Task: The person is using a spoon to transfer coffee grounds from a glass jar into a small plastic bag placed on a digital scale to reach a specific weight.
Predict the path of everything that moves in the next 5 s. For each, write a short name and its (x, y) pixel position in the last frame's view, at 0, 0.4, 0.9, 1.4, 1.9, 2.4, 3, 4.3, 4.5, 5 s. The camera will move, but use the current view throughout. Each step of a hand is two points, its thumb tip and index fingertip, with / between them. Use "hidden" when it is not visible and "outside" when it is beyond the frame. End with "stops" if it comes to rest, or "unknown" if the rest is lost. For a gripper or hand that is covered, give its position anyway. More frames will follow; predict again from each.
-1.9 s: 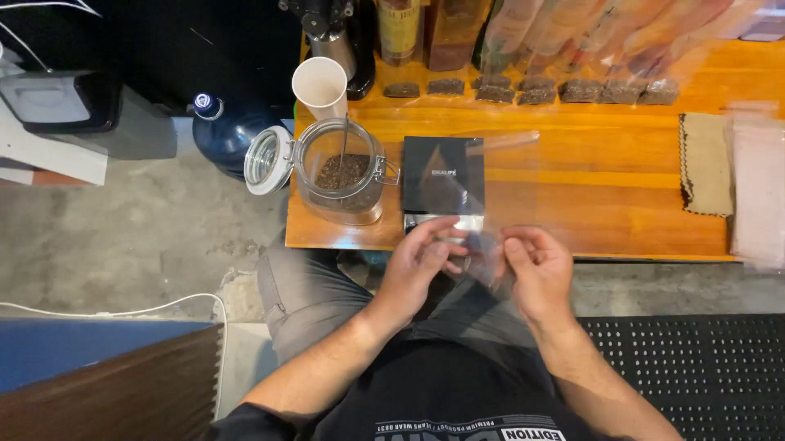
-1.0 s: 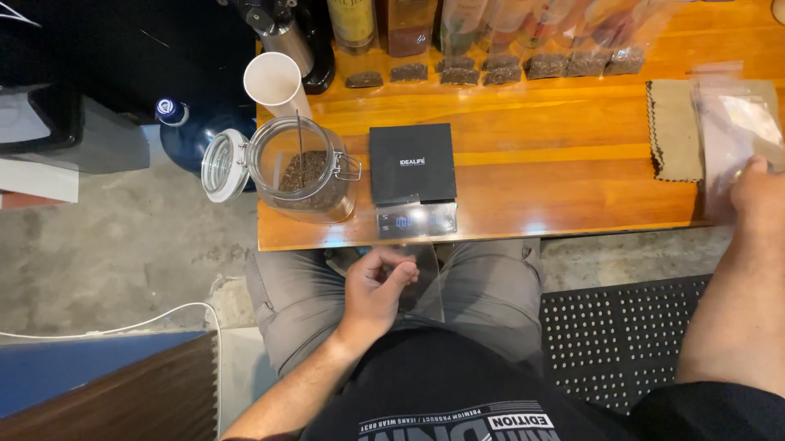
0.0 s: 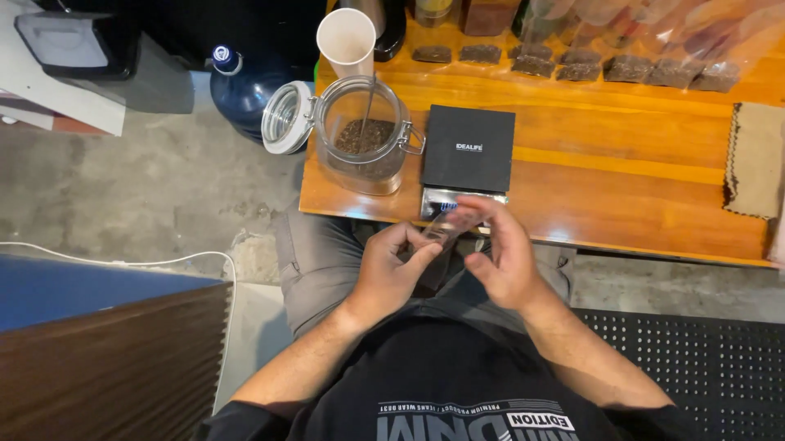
small clear plastic bag: (444, 235) (428, 239) (410, 250) (391, 260) (369, 268) (368, 257) (370, 245) (308, 231) (309, 231) (302, 228)
long metal spoon: (367, 110) (367, 110) (367, 110) (367, 110) (367, 110) (367, 110) (367, 110) (364, 114) (368, 120) (383, 108)
left hand: (438, 243)/(433, 246) (426, 251)/(408, 258) (394, 246)/(376, 257) (374, 269)/(380, 237) (351, 287)/(354, 243) (367, 269)/(372, 240) (356, 263)/(349, 238) (310, 249)/(300, 232) (309, 248)/(298, 228) (300, 247)/(285, 227)
right hand: (462, 262)/(462, 195) (441, 235)/(468, 191) (439, 260)/(437, 260) (426, 276)/(428, 279) (419, 269)/(393, 266) (398, 266)/(380, 272) (458, 87)/(459, 78) (368, 94)/(366, 109) (368, 111)/(369, 127) (398, 65)/(385, 90)

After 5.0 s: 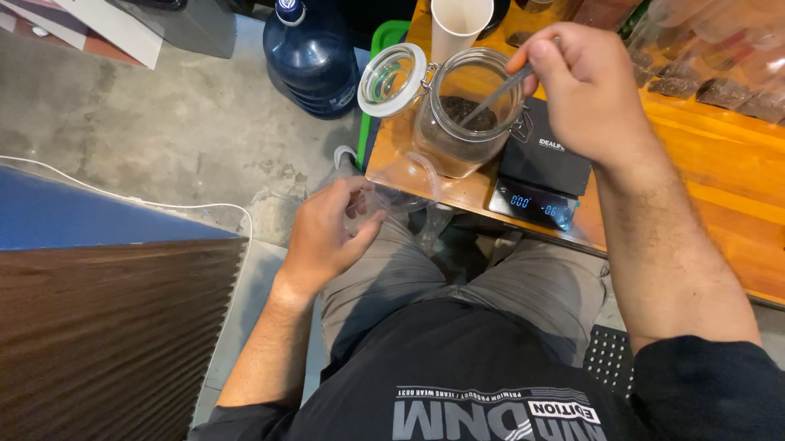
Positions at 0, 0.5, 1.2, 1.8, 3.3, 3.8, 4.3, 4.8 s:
small clear plastic bag: (386, 196) (390, 132) (403, 110) (413, 121) (427, 129) (412, 132) (449, 151) (516, 199)
long metal spoon: (505, 87) (549, 79) (591, 33) (533, 65) (539, 55) (512, 52) (698, 115) hidden
left hand: (380, 215)/(371, 192) (350, 158)/(345, 122) (376, 140)/(362, 106) (397, 146)/(379, 113) (414, 159)/(398, 122) (407, 163)/(390, 132) (450, 196)/(435, 169) (502, 230)/(488, 209)
right hand: (537, 44)/(512, 68) (631, 44)/(599, 58) outside outside/(588, 26) outside/(594, 4) outside/(603, 6) outside (505, 215)/(513, 216)

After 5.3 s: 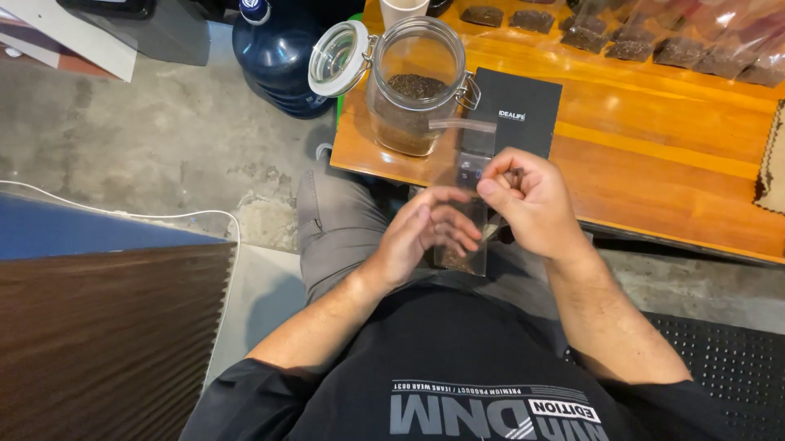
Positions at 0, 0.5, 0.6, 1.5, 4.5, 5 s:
small clear plastic bag: (461, 196) (441, 196) (440, 196) (438, 213) (420, 205) (423, 205)
long metal spoon: hidden hidden hidden (557, 112) (447, 49) (474, 61)
left hand: (423, 207)/(466, 195) (421, 220)/(469, 195) (429, 223)/(472, 200) (407, 219)/(470, 228) (386, 211)/(446, 201) (391, 210)/(449, 200)
right hand: (481, 182)/(482, 182) (462, 174)/(464, 175) (461, 174)/(460, 173) (645, 80)/(599, 91) (522, 76)/(523, 93) unknown

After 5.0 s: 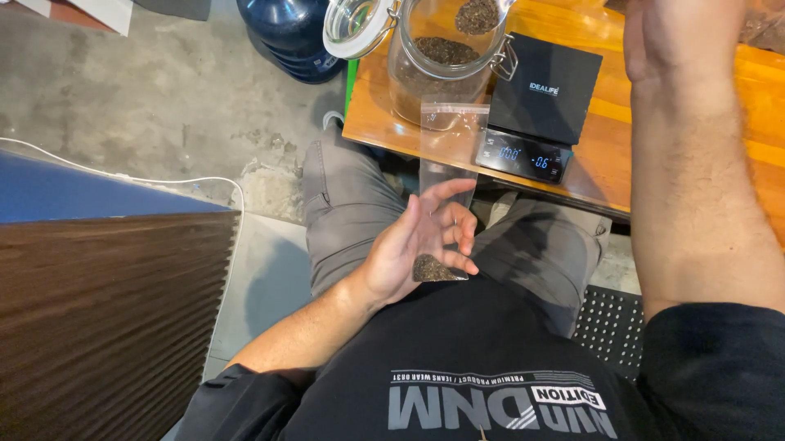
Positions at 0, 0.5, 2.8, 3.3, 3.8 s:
small clear plastic bag: (448, 191) (454, 196) (464, 203) (468, 203) (473, 204)
long metal spoon: (510, 28) (554, 49) hidden hidden (591, 71)
left hand: (414, 196)/(475, 186) (421, 200)/(480, 189) (427, 202)/(483, 201) (426, 198)/(483, 200) (437, 201)/(491, 200)

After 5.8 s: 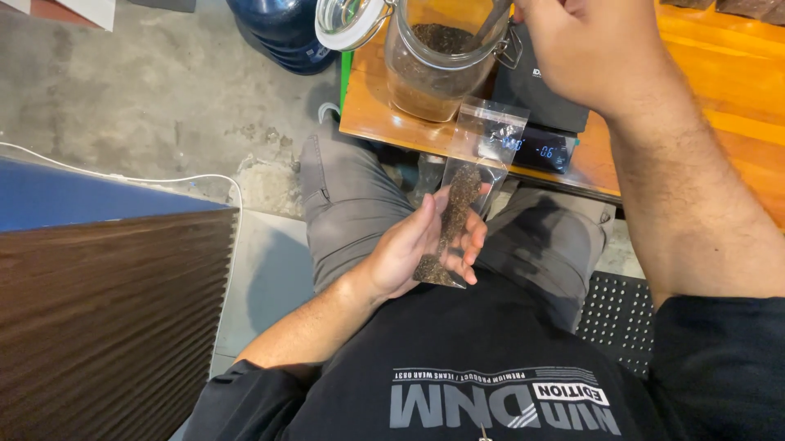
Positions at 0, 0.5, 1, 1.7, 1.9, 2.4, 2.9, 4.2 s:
small clear plastic bag: (469, 195) (463, 194) (469, 193) (550, 179) (641, 174) (697, 161) (662, 82) (587, 62)
left hand: (432, 195)/(489, 187) (425, 196)/(483, 187) (429, 189)/(473, 185) (526, 177)/(576, 192) (575, 169)/(632, 203) (630, 221)/(640, 197) (523, 212)/(527, 195) (438, 180)/(436, 187)

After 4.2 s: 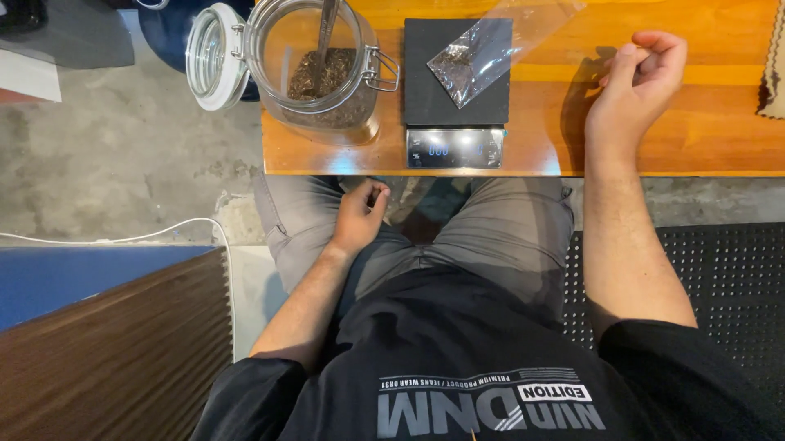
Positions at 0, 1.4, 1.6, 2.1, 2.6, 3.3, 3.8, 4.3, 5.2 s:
small clear plastic bag: (497, 43) (322, 205) (319, 190) (295, 181) (306, 187) (296, 194) (315, 197) (314, 197) (323, 201)
long metal spoon: (326, 29) (326, 29) (326, 29) (313, 17) (290, 45) (354, 2) outside outside (365, 41)
left hand: (385, 191)/(386, 198) (352, 214)/(363, 206) (343, 215)/(343, 220) (312, 209)/(330, 208) (321, 212)/(308, 228) (270, 216)/(337, 177) (327, 212)/(326, 223) (325, 214)/(317, 227) (327, 221)/(345, 203)
right hand: (635, 49)/(638, 46) (318, 231)/(304, 230) (329, 90)/(311, 80) outside (261, 33)/(269, 43) outside outside outside outside

